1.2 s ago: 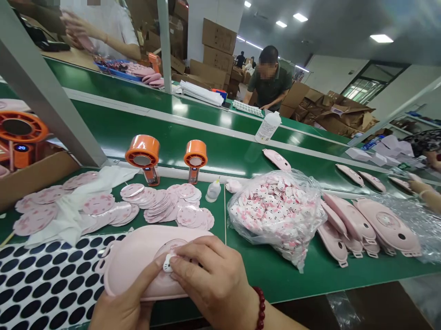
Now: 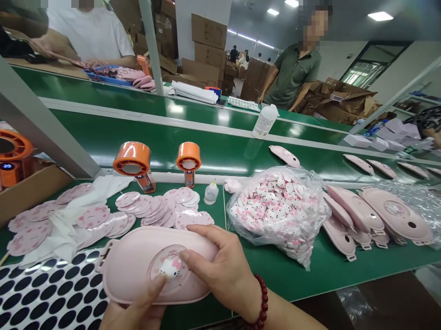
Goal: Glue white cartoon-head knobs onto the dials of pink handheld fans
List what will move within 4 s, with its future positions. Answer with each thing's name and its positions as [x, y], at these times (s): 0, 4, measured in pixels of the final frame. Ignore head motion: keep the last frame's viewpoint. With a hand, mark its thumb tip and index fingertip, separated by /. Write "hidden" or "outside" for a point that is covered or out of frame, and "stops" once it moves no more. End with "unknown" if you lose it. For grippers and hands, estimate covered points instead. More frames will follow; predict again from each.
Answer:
left hand: [170, 268]/[148, 240] [139, 294]/[118, 265]
right hand: [180, 258]/[182, 231] [149, 305]/[170, 249]

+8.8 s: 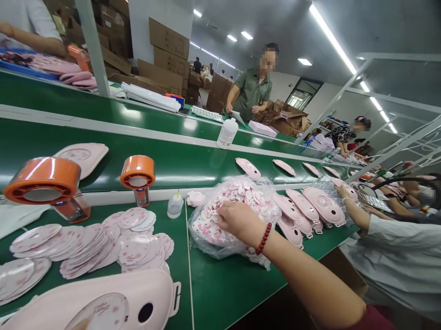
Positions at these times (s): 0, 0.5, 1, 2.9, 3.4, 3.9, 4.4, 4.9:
pink oval plastic shell with dial: hidden [96, 322] outside hidden hidden outside outside outside
white cartoon-head knob: hidden [124, 305] outside hidden hidden hidden hidden hidden
right hand: [220, 218]/[223, 222] [143, 311]/[133, 288] outside [221, 223]/[215, 223] [215, 222]/[212, 225] outside outside outside/[92, 318]

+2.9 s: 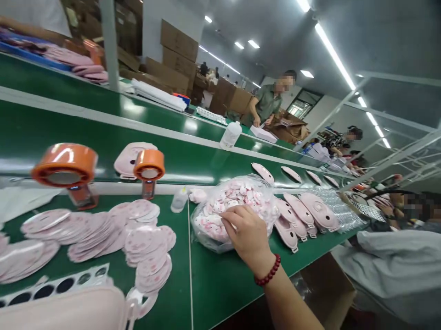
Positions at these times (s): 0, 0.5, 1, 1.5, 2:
pink oval plastic shell with dial: hidden hidden [95, 326] outside outside
white cartoon-head knob: hidden hidden [124, 322] outside outside
right hand: [222, 220]/[217, 219] [215, 218]/[212, 222] outside/[105, 309] outside outside/[103, 295]

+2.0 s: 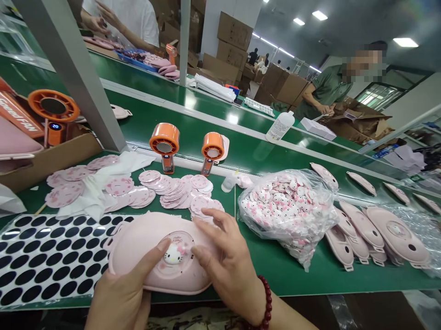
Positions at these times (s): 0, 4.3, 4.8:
right hand: [190, 249]/[188, 224] [195, 216]/[198, 200] [224, 186]/[231, 184]

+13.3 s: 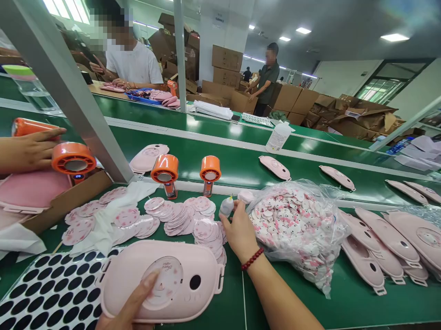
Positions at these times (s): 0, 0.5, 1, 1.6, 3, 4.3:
pink oval plastic shell with dial: [160, 280] [161, 277] [156, 284] [154, 285] hidden [172, 281]
small clear glue bottle: [227, 207] [253, 269] [229, 297] [226, 294] [226, 196] [229, 205]
left hand: [157, 272]/[142, 254] [159, 267]/[139, 249] [169, 283]/[150, 267] [168, 278]/[147, 263] unknown
right hand: [223, 215]/[230, 205] [248, 282]/[251, 247] [220, 302]/[220, 285] [218, 293]/[217, 282] [220, 203]/[235, 182] [183, 292]/[180, 280]

